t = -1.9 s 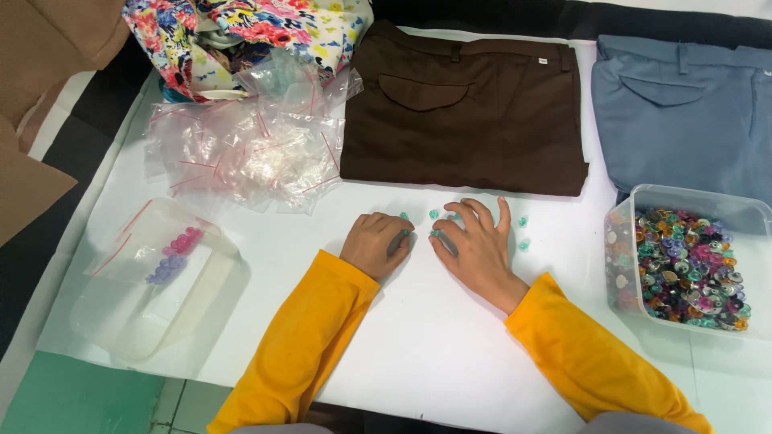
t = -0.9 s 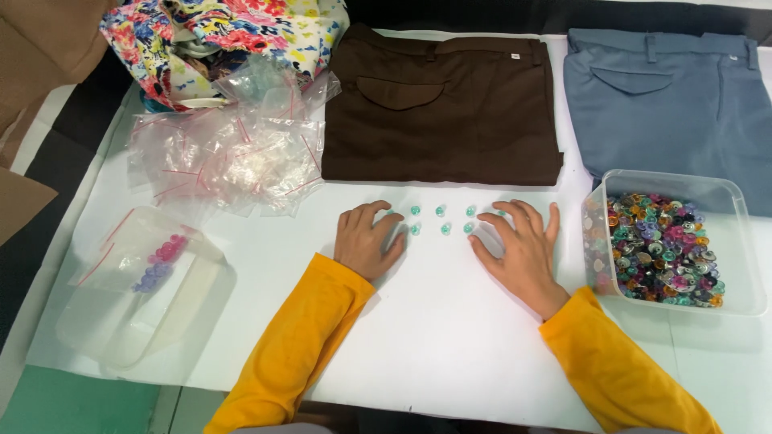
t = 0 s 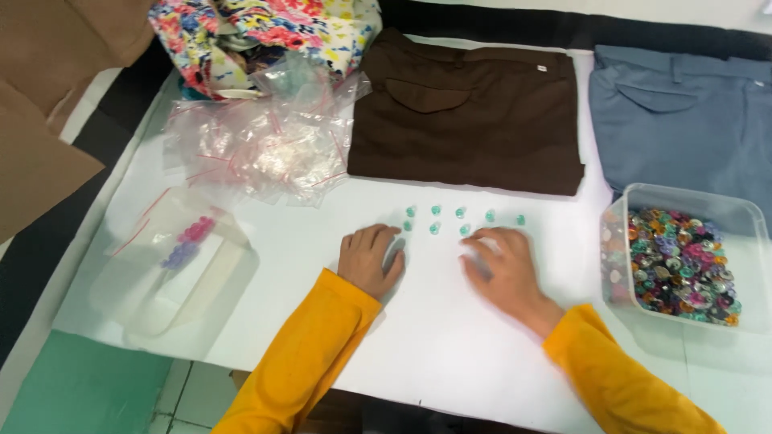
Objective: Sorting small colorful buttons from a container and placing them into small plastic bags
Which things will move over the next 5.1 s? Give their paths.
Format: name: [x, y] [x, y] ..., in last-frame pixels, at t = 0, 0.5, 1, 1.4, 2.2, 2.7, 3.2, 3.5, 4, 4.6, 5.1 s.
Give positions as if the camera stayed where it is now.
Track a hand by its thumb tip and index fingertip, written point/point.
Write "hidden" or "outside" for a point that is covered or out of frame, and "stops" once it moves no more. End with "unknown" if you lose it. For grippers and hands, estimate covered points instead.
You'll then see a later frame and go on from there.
small clear zip bag with red seal: hidden hidden hidden [313, 191] [426, 231] [423, 230] [420, 228] [422, 228] [418, 229] [372, 199] [378, 201]
left hand: [401, 254]/[397, 232] [291, 213]/[276, 184] [310, 200]/[308, 183] [323, 215]/[313, 186] [439, 247]/[435, 207] [442, 248]/[425, 203] [437, 243]/[434, 207] [436, 239]/[427, 197] [435, 243]/[428, 199] [397, 208]/[373, 170] [404, 217]/[379, 174]
right hand: [465, 260]/[462, 242] [317, 212]/[300, 185] [314, 192]/[308, 181] [323, 198]/[319, 199] [442, 229]/[454, 219] [447, 232]/[450, 223] [431, 239]/[432, 233] [441, 234]/[436, 232] [435, 233]/[431, 227] [409, 233]/[412, 199] [411, 257]/[402, 249]

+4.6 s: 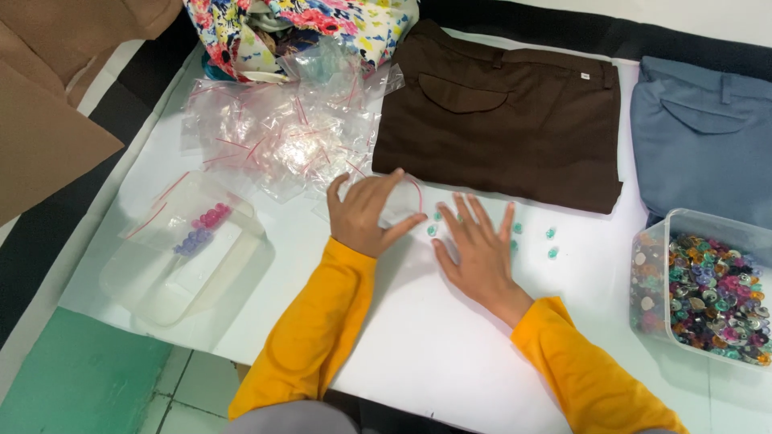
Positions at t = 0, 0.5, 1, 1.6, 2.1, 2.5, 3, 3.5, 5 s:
small clear zip bag with red seal: [399, 203] [403, 204] [448, 248] [401, 207] [429, 246] [444, 280] [448, 267] [448, 207] [508, 253]
teal button: [459, 215] [459, 215] [459, 215] [465, 228] [471, 242] [454, 260] hidden hidden hidden
left hand: [424, 213]/[403, 172] [429, 222]/[408, 176] [466, 275]/[461, 224] [386, 185]/[399, 169] [422, 225]/[447, 217] [441, 270]/[465, 252] [443, 249]/[468, 240] [435, 175]/[459, 174] [515, 273]/[517, 234]
right hand: [433, 239]/[440, 205] [433, 265]/[425, 256] [464, 253]/[468, 247] [452, 252]/[439, 226] [472, 256]/[466, 250] [465, 267]/[456, 264] [488, 254]/[476, 236] [483, 254]/[471, 236] [536, 270]/[525, 253]

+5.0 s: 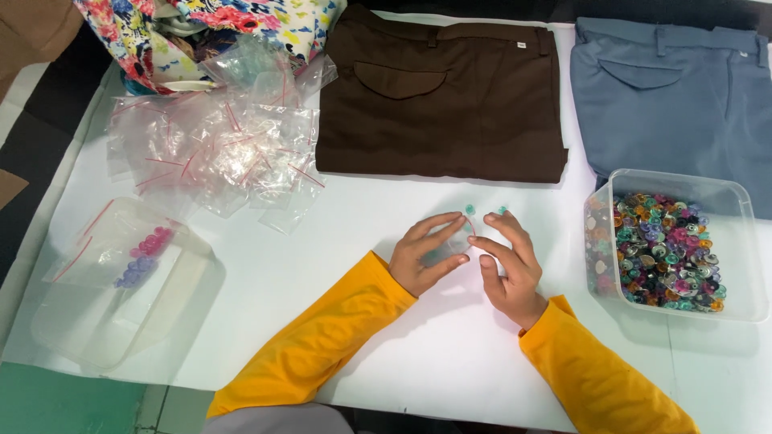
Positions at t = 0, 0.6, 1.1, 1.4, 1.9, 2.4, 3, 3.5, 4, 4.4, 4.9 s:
small clear zip bag with red seal: [456, 240] [406, 203] [453, 252] [455, 253] [402, 200] [435, 240] [444, 286] [447, 270] [458, 232] [462, 219] [452, 210]
teal button: [503, 210] [503, 210] [503, 210] [503, 210] hidden hidden [471, 261] [470, 264] hidden hidden hidden
left hand: [467, 259]/[464, 219] [401, 194]/[405, 170] [468, 275]/[475, 235] [469, 272]/[475, 234] [391, 188]/[396, 165] [424, 221]/[450, 211] [458, 266]/[475, 255] [447, 257]/[464, 233] [425, 218]/[437, 194] [456, 246]/[451, 227] [452, 247]/[449, 223]
right hand: [483, 255]/[472, 238] [462, 250]/[447, 238] [467, 255]/[474, 249] [468, 257]/[470, 250] [494, 235]/[484, 202] [477, 241]/[481, 237] [469, 265]/[462, 250] [486, 263]/[466, 237] [462, 243]/[452, 247] [474, 233]/[464, 229] [458, 238]/[455, 231]

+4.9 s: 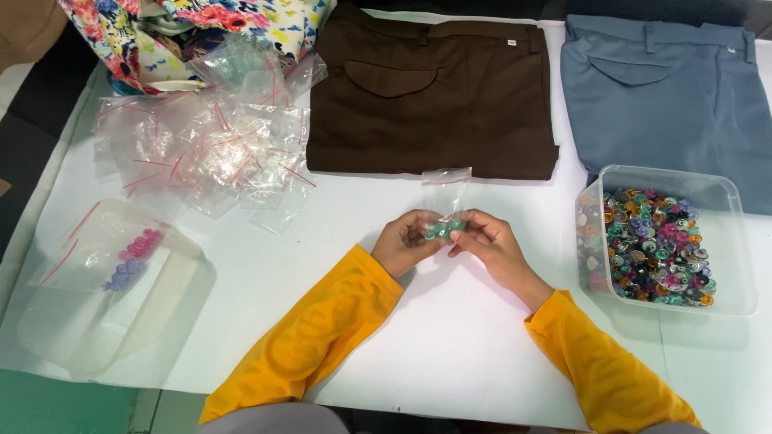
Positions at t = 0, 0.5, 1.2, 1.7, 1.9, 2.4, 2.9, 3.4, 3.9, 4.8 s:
small clear zip bag with red seal: [445, 206] [440, 209] [447, 221] [467, 211] [466, 215] [460, 206] [458, 212] [450, 215] [448, 215] [458, 217]
right hand: [452, 233]/[449, 227] [457, 235]/[455, 226] [445, 251]/[446, 230] [456, 237]/[458, 220] [454, 238]/[457, 220] [463, 230]/[465, 210] [469, 226]/[465, 215] [459, 231]/[457, 221] [453, 245]/[454, 224] [461, 238]/[458, 229]

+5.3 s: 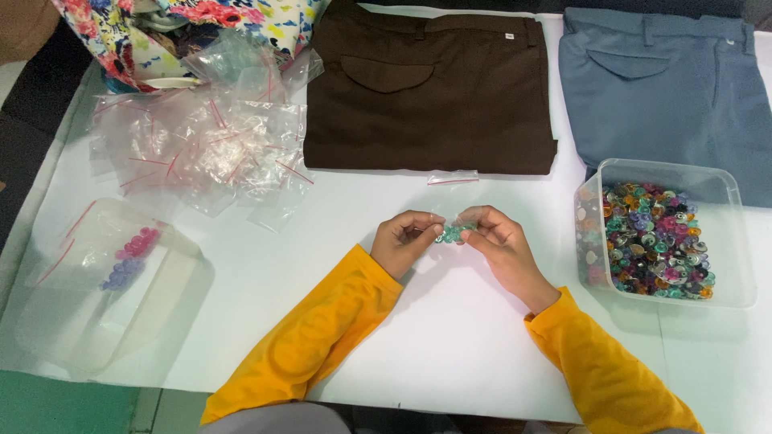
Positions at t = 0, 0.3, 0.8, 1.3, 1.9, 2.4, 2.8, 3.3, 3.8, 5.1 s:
small clear zip bag with red seal: [452, 210] [455, 215] [447, 214] [442, 214] [446, 213] [443, 220] [443, 218] [438, 238] [434, 241] [435, 247]
left hand: [442, 229]/[441, 220] [445, 235]/[444, 220] [446, 238]/[444, 226] [445, 240]/[445, 228] [444, 237]/[442, 228] [438, 230]/[436, 229] [437, 224]/[436, 218] [426, 226]/[423, 218] [419, 215]/[419, 218] [424, 221]/[421, 225]
right hand: [462, 233]/[459, 220] [462, 229]/[458, 220] [454, 247]/[452, 220] [454, 247]/[453, 219] [456, 240]/[459, 226] [464, 229]/[462, 223] [466, 226]/[462, 221] [453, 218]/[447, 221] [448, 214]/[438, 219] [445, 221]/[440, 224]

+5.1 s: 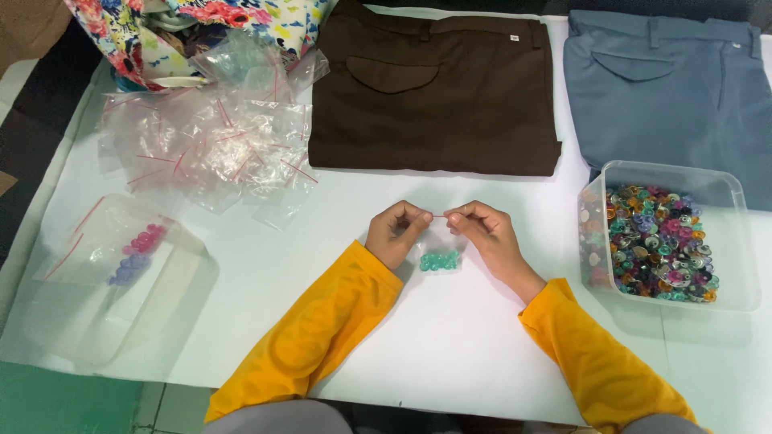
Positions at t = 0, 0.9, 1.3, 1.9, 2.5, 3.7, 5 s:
small clear zip bag with red seal: [440, 242] [442, 255] [442, 255] [441, 245] [430, 239] [33, 319] [74, 286]
left hand: [430, 217]/[426, 221] [438, 227]/[435, 227] [439, 229]/[437, 228] [430, 219]/[426, 226] [419, 210]/[419, 201] [18, 336]/outside [65, 293]/[44, 278]
right hand: [451, 217]/[446, 219] [445, 227]/[444, 224] [443, 226]/[443, 222] [460, 218]/[453, 211] [436, 240]/[432, 231] [41, 312]/[26, 310] [74, 243]/[63, 244]

